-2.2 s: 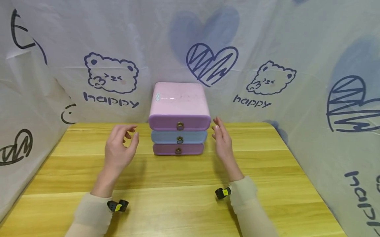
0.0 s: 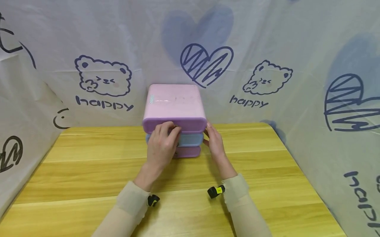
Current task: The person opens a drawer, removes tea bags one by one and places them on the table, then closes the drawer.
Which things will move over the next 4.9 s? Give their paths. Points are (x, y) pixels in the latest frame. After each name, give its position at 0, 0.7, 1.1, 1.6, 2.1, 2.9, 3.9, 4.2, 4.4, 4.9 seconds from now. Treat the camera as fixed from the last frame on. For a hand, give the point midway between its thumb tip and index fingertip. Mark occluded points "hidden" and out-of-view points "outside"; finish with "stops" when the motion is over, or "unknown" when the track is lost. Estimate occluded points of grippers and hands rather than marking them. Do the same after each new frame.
purple plastic drawer with brass knob: (176, 124) (176, 124) (176, 124) (176, 124) (176, 123) (176, 124) (175, 128) (175, 131) (175, 133) (176, 138)
left hand: (179, 129) (177, 130) (176, 129) (175, 130) (175, 130) (177, 129) (177, 136) (178, 139) (178, 141) (179, 147)

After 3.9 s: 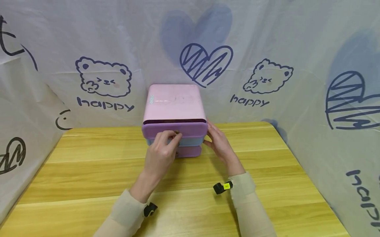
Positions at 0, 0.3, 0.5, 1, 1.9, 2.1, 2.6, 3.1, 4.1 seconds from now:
purple plastic drawer with brass knob: (175, 128) (175, 130) (175, 133) (176, 138) (176, 145) stops
left hand: (177, 136) (178, 139) (178, 141) (179, 147) (179, 158) (179, 158) (179, 158) (177, 155) (171, 134)

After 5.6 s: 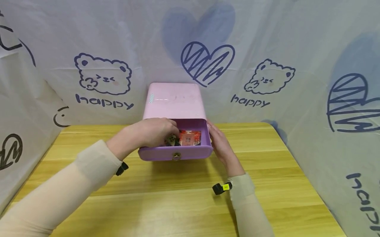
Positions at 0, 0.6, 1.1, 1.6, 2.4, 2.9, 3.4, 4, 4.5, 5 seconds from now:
beige and black tea bag: (172, 140) (172, 139) (172, 138) (169, 138) (166, 135) (166, 137) (156, 129) (129, 126) (117, 131) (117, 131)
left hand: (174, 139) (173, 140) (173, 136) (170, 134) (165, 133) (162, 137) (153, 130) (125, 130) (119, 133) (117, 132)

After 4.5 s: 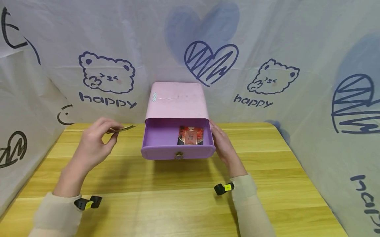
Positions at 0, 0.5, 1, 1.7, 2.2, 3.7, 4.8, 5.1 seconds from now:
left hand: (122, 131) (120, 130) (122, 128) (123, 131) (120, 135) (123, 131) (131, 118) (143, 119)

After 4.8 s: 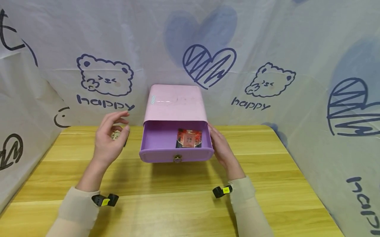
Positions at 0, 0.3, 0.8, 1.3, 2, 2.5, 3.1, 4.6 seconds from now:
red and black tea bag: (189, 139) (189, 139) (189, 139) (189, 139) (190, 139) (190, 140) (191, 140) (181, 133)
left hand: (130, 120) (141, 121) (166, 127) (184, 136) (190, 143) (191, 144) (191, 143) (182, 135)

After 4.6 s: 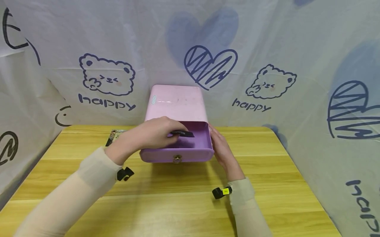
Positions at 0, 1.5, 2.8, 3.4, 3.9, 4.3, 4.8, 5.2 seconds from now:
red and black tea bag: (181, 134) (158, 122) (129, 124) (133, 129) (136, 132) (138, 135) (139, 139) (140, 139)
left hand: (183, 135) (154, 125) (129, 126) (132, 129) (136, 132) (138, 135) (141, 140) (146, 140)

